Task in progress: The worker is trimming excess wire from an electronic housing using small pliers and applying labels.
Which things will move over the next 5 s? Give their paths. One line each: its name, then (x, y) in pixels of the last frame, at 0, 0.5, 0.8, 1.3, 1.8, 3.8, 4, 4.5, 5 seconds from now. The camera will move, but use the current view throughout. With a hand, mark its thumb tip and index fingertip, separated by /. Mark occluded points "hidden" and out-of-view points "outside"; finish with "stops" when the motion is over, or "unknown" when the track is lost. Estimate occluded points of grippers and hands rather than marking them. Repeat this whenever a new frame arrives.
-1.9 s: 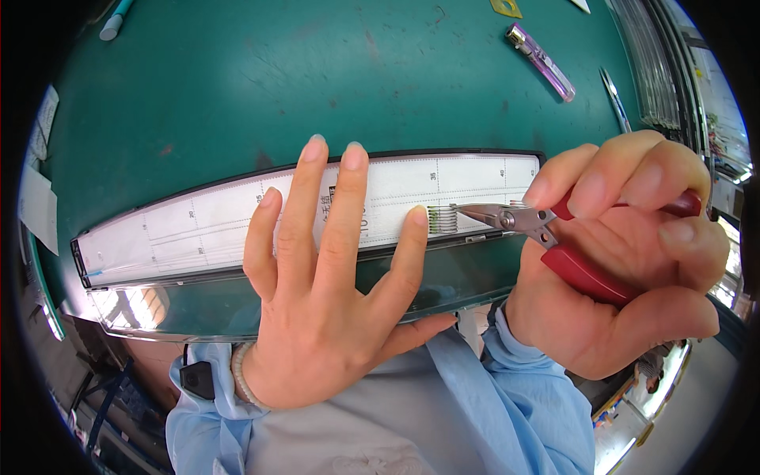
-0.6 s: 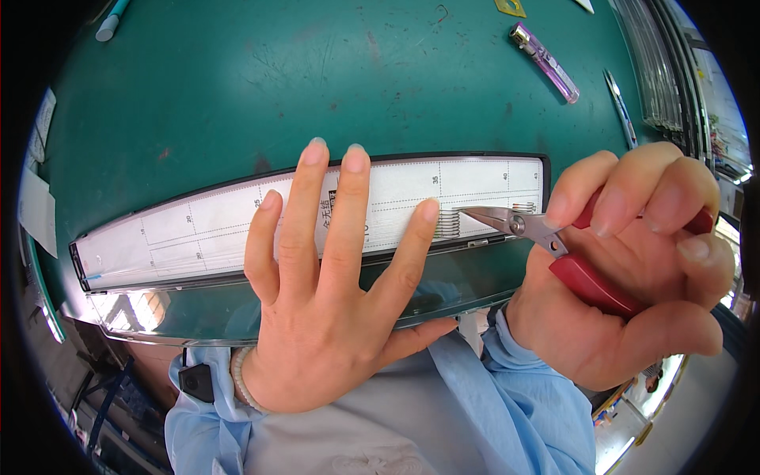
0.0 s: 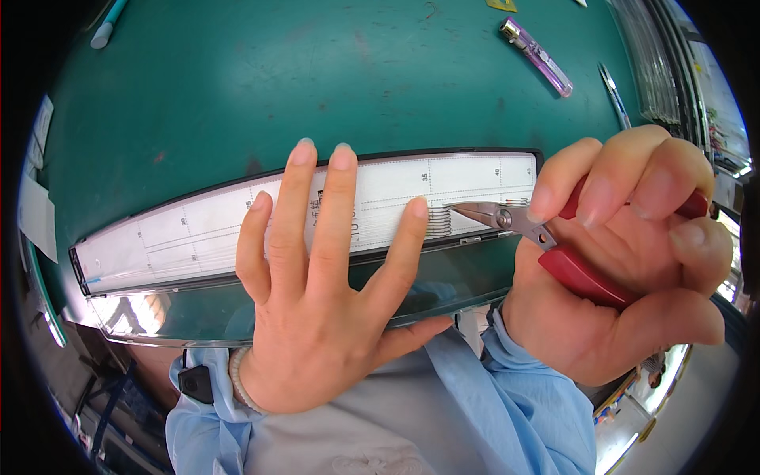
red-handled needle-nose pliers: (550, 229) (557, 222) (639, 231) (493, 10) (591, 123) (592, 224) (594, 226) (592, 232) (586, 226)
long black case with white card and clear hinged lid: (297, 247) (297, 247) (297, 247) (297, 247) (247, 244) (287, 243) stops
left hand: (434, 318)/(415, 207) (427, 318)/(400, 201) (427, 317)/(393, 196) (434, 310)/(405, 204) (400, 314)/(360, 215) (477, 320)/(457, 200) (477, 322)/(462, 205) (474, 322)/(464, 210) (463, 321)/(445, 205)
right hand: (703, 382)/(728, 245) (713, 359)/(735, 234) unknown

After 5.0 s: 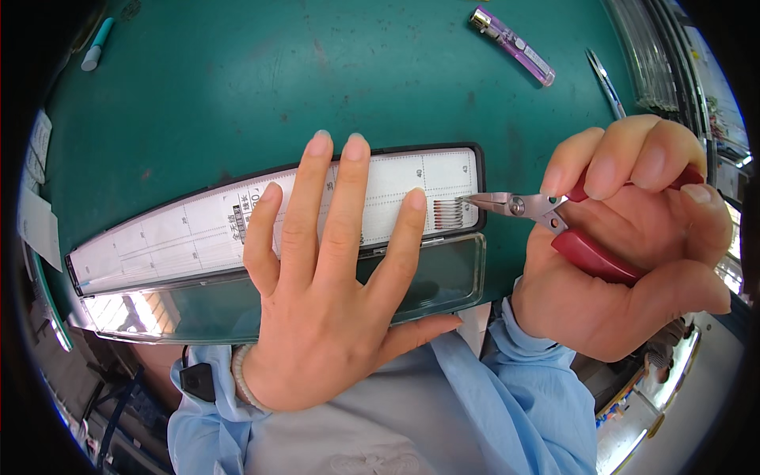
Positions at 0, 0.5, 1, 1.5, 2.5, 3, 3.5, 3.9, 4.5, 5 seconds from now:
red-handled needle-nose pliers: (560, 214) (567, 221) (575, 215) (596, 186) (612, 176) stops
thin clear fishing line with hooks: hidden hidden hidden hidden hidden hidden hidden outside (206, 153) (165, 358)
right hand: (714, 342)/(723, 200) (708, 361)/(727, 211) (710, 356)/(737, 212) (538, 172)/(583, 138) (640, 228)/(646, 229) (647, 230)/(648, 230) unknown

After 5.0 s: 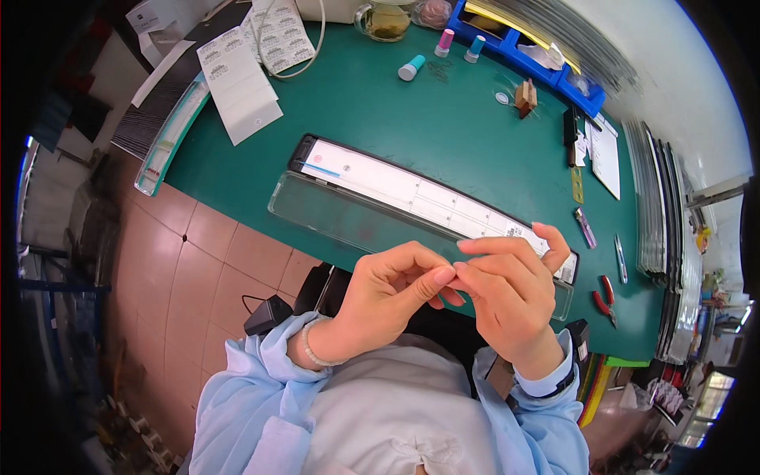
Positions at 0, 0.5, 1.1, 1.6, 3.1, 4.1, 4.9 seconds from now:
red-handled needle-nose pliers: (607, 303) (607, 303) (607, 303) (607, 303) (607, 303) (614, 294) (584, 265)
thin clear fishing line with hooks: (455, 268) (361, 212) (367, 226) (365, 227) (463, 239) hidden (555, 254)
left hand: (445, 272)/(452, 277) (298, 198)/(289, 192) (354, 243)/(350, 243) (350, 243)/(346, 240) (272, 203)/(293, 186) (509, 336)/(533, 266) (500, 340)/(526, 268)
right hand: (459, 280)/(463, 269) (451, 228)/(454, 231) (388, 219)/(393, 226) (388, 221)/(388, 227) (563, 249)/(567, 244) (597, 298)/(616, 280) (638, 307)/(619, 244)

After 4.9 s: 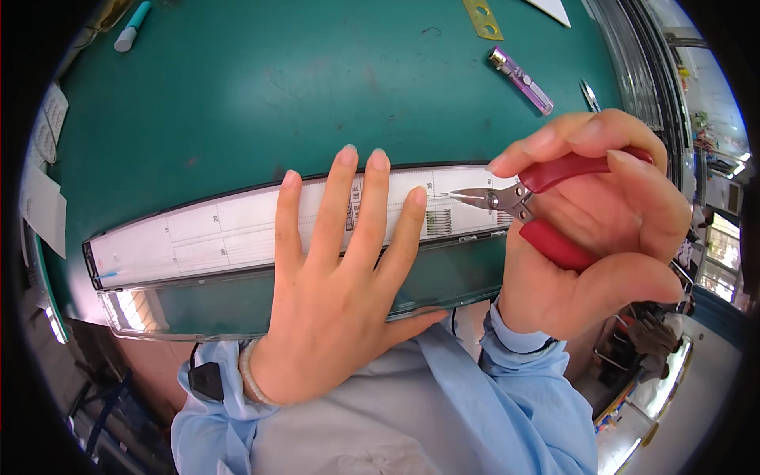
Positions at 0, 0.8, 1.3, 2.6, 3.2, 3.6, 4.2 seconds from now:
red-handled needle-nose pliers: (531, 204) (529, 223) (524, 221) (528, 221) (526, 219) (537, 214) (541, 218)
right hand: (673, 324)/(632, 147) (676, 344)/(671, 188) (674, 348)/(671, 191) (675, 343)/(673, 200) (675, 330)/(680, 198) (678, 334)/(672, 188) (689, 312)/(676, 186)

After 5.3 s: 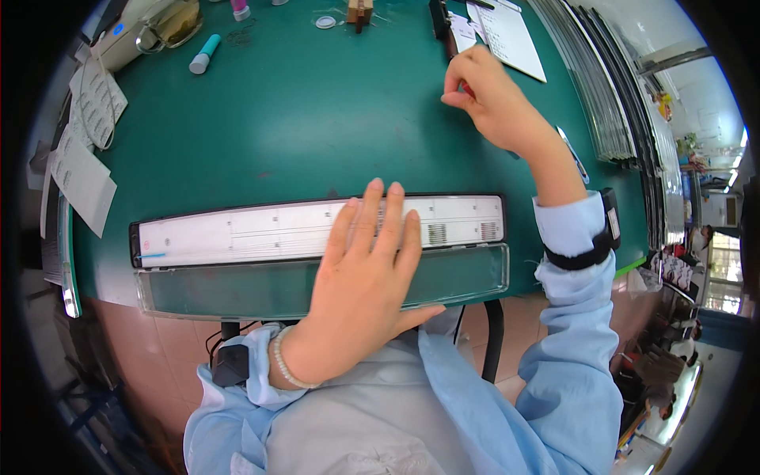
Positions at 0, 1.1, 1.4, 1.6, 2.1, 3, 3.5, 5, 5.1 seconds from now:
red-handled needle-nose pliers: (468, 89) (538, 218) (521, 220) (525, 223) (529, 233) (528, 237) (526, 237) (535, 237) (539, 235)
left hand: (429, 308)/(411, 221) (457, 321)/(443, 222) (459, 322)/(441, 223) (462, 323)/(441, 224) (460, 327)/(448, 234) (458, 325)/(443, 229) stops
right hand: (447, 98)/(454, 92) (628, 221)/(592, 178) (628, 269)/(578, 172) (634, 270)/(589, 174) (632, 273)/(579, 175) (632, 269)/(596, 188) (627, 280)/(588, 200) (636, 269)/(590, 189) (642, 270)/(593, 185)

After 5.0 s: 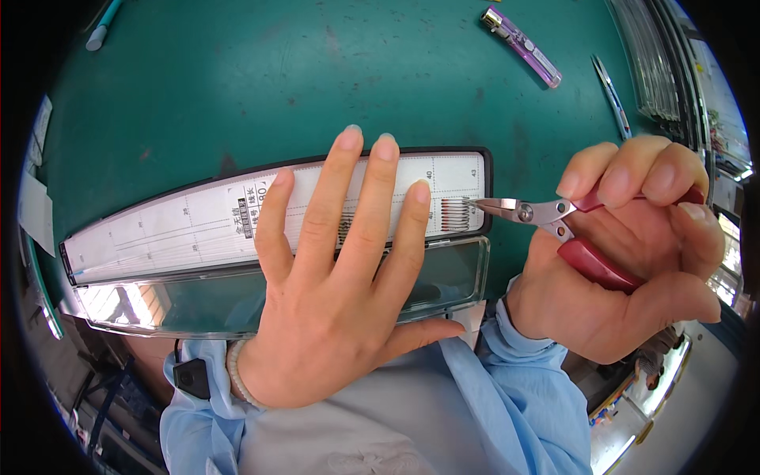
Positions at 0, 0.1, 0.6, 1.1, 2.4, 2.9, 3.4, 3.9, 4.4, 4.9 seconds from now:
red-handled needle-nose pliers: (569, 220) (574, 218) (566, 219) (579, 214) (589, 218) (591, 173) stops
left hand: (447, 327)/(418, 192) (447, 329)/(419, 191) (446, 327)/(417, 191) (443, 329)/(419, 193) (441, 323)/(410, 189) (327, 344)/(343, 347) (247, 188)/(231, 167) (238, 210)/(219, 192) (246, 224)/(224, 205) (276, 204)/(256, 175)
right hand: (703, 346)/(706, 211) (708, 351)/(713, 205) (706, 337)/(709, 205) (704, 355)/(722, 200) (695, 364)/(720, 229) (529, 165)/(588, 114) (644, 285)/(642, 276) (639, 237)/(644, 229) (640, 235)/(642, 236) (641, 231)/(643, 230)

